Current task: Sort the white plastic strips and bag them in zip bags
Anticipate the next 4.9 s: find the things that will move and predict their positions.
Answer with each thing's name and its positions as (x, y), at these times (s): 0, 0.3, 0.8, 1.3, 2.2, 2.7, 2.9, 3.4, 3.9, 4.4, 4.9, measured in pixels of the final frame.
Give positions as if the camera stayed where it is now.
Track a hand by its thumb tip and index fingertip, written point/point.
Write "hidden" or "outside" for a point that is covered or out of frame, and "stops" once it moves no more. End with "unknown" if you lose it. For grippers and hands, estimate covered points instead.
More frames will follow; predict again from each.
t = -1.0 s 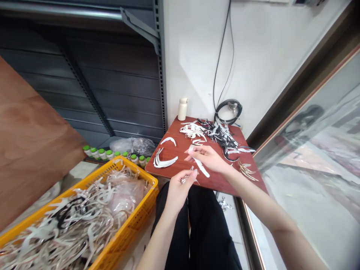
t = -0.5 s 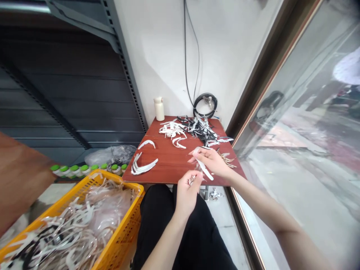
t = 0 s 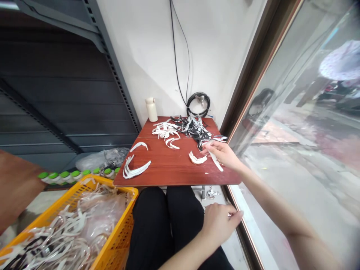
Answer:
bundle of white plastic strips: (229, 214) (217, 209) (148, 194) (132, 200) (125, 202) (126, 204) (126, 204) (127, 203) (129, 202) (131, 196) (147, 197)
curved white plastic strip: (215, 160) (204, 154) (142, 153) (119, 163) (124, 172) (125, 171) (125, 171) (125, 172) (126, 170) hidden hidden
curved white plastic strip: (172, 141) (172, 141) (172, 141) (172, 141) (172, 141) (172, 141) (172, 141) (172, 141) (172, 141) (171, 144) (160, 191)
left hand: (241, 213)/(241, 219) (227, 207)/(228, 205) (146, 194)/(152, 193) (126, 203)/(136, 200) (115, 207)/(127, 203) (117, 207)/(129, 203) (117, 208)/(129, 204) (118, 208)/(130, 203) (119, 207)/(130, 203) (129, 200)/(127, 186) (153, 205)/(144, 186)
right hand: (208, 146)/(203, 148) (196, 149)/(194, 148) (149, 151)/(144, 150) (115, 165)/(117, 160) (121, 183)/(127, 176) (124, 183)/(127, 181) (125, 178)/(131, 173) (121, 188)/(127, 175) (125, 179)/(128, 171) (164, 146)/(165, 146) (154, 195)/(157, 200)

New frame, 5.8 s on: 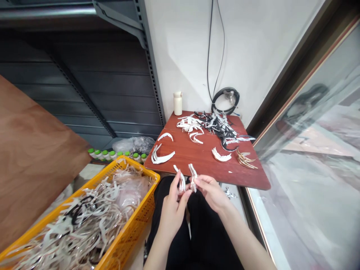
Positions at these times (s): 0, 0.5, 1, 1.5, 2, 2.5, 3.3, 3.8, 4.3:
bundle of white plastic strips: (182, 182) (175, 181) (168, 187) (165, 192) (167, 187) (163, 190) (172, 189) (174, 188) (175, 190)
curved white plastic strip: (193, 177) (179, 178) hidden hidden hidden hidden hidden hidden hidden
curved white plastic strip: (191, 138) (191, 138) (191, 135) (193, 139) (197, 133) (196, 133) (220, 156) (236, 132) hidden
left hand: (189, 191)/(179, 171) (175, 184)/(174, 174) (163, 181)/(167, 177) (163, 177)/(165, 170) (166, 175)/(167, 166) (162, 178)/(162, 169) (172, 178)/(172, 169) (174, 177)/(174, 169) (175, 180)/(175, 171)
right hand: (195, 180)/(193, 183) (180, 190)/(178, 189) (190, 140)/(190, 141) (197, 135)/(200, 141) (208, 129)/(204, 134) (195, 137)/(195, 138) (222, 159)/(224, 160) (247, 132)/(242, 132) unknown

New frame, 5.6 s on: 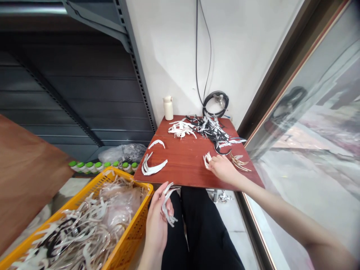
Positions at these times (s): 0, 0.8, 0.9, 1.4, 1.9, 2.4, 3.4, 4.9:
bundle of white plastic strips: (166, 205) (159, 208) (154, 209) (152, 213) (167, 210) (168, 210) (167, 207) (171, 207)
curved white plastic strip: (157, 142) (157, 142) (157, 142) (162, 144) (200, 171) (200, 167) (209, 161) hidden
left hand: (165, 193)/(166, 184) (156, 197)/(158, 186) (152, 199)/(154, 188) (148, 202)/(152, 191) (165, 199)/(167, 188) (166, 199)/(169, 187) (165, 196)/(167, 186) (167, 197)/(174, 190)
right hand: (210, 166)/(212, 169) (173, 149)/(173, 147) (168, 149)/(166, 147) (173, 148)/(172, 149) (212, 173)/(210, 170) (205, 170)/(204, 172) (209, 165)/(208, 162) (205, 124)/(203, 127)

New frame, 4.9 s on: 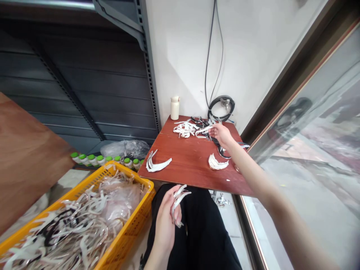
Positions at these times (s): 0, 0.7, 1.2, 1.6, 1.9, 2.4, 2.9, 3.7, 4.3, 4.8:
bundle of white plastic strips: (176, 204) (172, 212) (169, 207) (164, 204) (159, 204) (157, 206) (160, 206) (170, 205) (170, 205) (173, 203)
curved white plastic strip: (202, 130) (182, 163) (178, 154) (163, 151) (166, 153) stops
curved white plastic strip: hidden hidden hidden hidden hidden (185, 133) (195, 144) (218, 167) (199, 161) (209, 163)
left hand: (174, 194)/(179, 187) (169, 203)/(173, 193) (167, 196)/(172, 188) (160, 195)/(165, 187) (155, 194)/(161, 186) (152, 197)/(158, 188) (155, 197)/(161, 187) (168, 195)/(171, 186) (168, 195)/(171, 187) (171, 193)/(174, 186)
right hand: (213, 126)/(210, 128) (189, 149)/(190, 154) (181, 159)/(181, 159) (167, 153)/(167, 153) (183, 137)/(184, 136) (186, 135)/(186, 135) unknown

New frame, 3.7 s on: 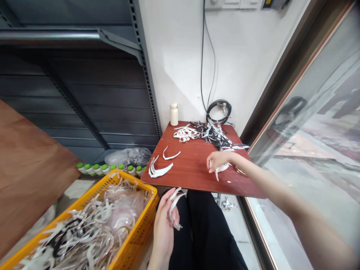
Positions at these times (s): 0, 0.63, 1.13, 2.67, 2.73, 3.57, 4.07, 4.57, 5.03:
curved white plastic strip: (218, 170) (200, 164) (210, 166) hidden hidden hidden hidden hidden hidden
curved white plastic strip: hidden hidden hidden (194, 130) (196, 132) (213, 176) (203, 174) (212, 169) hidden
left hand: (170, 199)/(173, 190) (170, 199)/(173, 191) (173, 197)/(176, 190) (165, 197)/(169, 190) (166, 198)/(170, 190) (178, 202)/(180, 193) (177, 202)/(180, 194) (175, 198)/(178, 191) (166, 197)/(171, 190)
right hand: (211, 172)/(209, 168) (199, 169)/(202, 169) (211, 168)/(211, 166) (192, 129)/(194, 130) (194, 131)/(196, 132) (221, 176)/(230, 176) (210, 178)/(211, 179) (211, 164)/(209, 165) (188, 137)/(187, 136)

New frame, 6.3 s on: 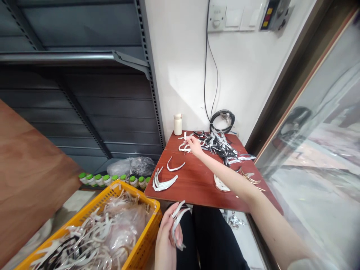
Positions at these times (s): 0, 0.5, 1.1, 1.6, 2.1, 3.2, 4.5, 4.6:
bundle of white plastic strips: (175, 225) (182, 209) (184, 206) (187, 208) (183, 203) (182, 208) (183, 201) (184, 200)
curved white plastic strip: (186, 138) (200, 182) (189, 197) (198, 199) (192, 200) hidden hidden hidden
left hand: (172, 214)/(177, 205) (171, 207)/(174, 190) (189, 210)/(177, 192) (192, 215)/(184, 194) (188, 220)/(163, 197) (181, 213)/(180, 210) (187, 213)/(184, 208) (190, 218)/(185, 209)
right hand: (187, 138)/(185, 142) (204, 183)/(203, 188) (193, 210)/(194, 207) (191, 209)/(188, 215) (176, 212)/(171, 208) (175, 216)/(173, 206) (185, 191)/(183, 193) (187, 190)/(185, 191)

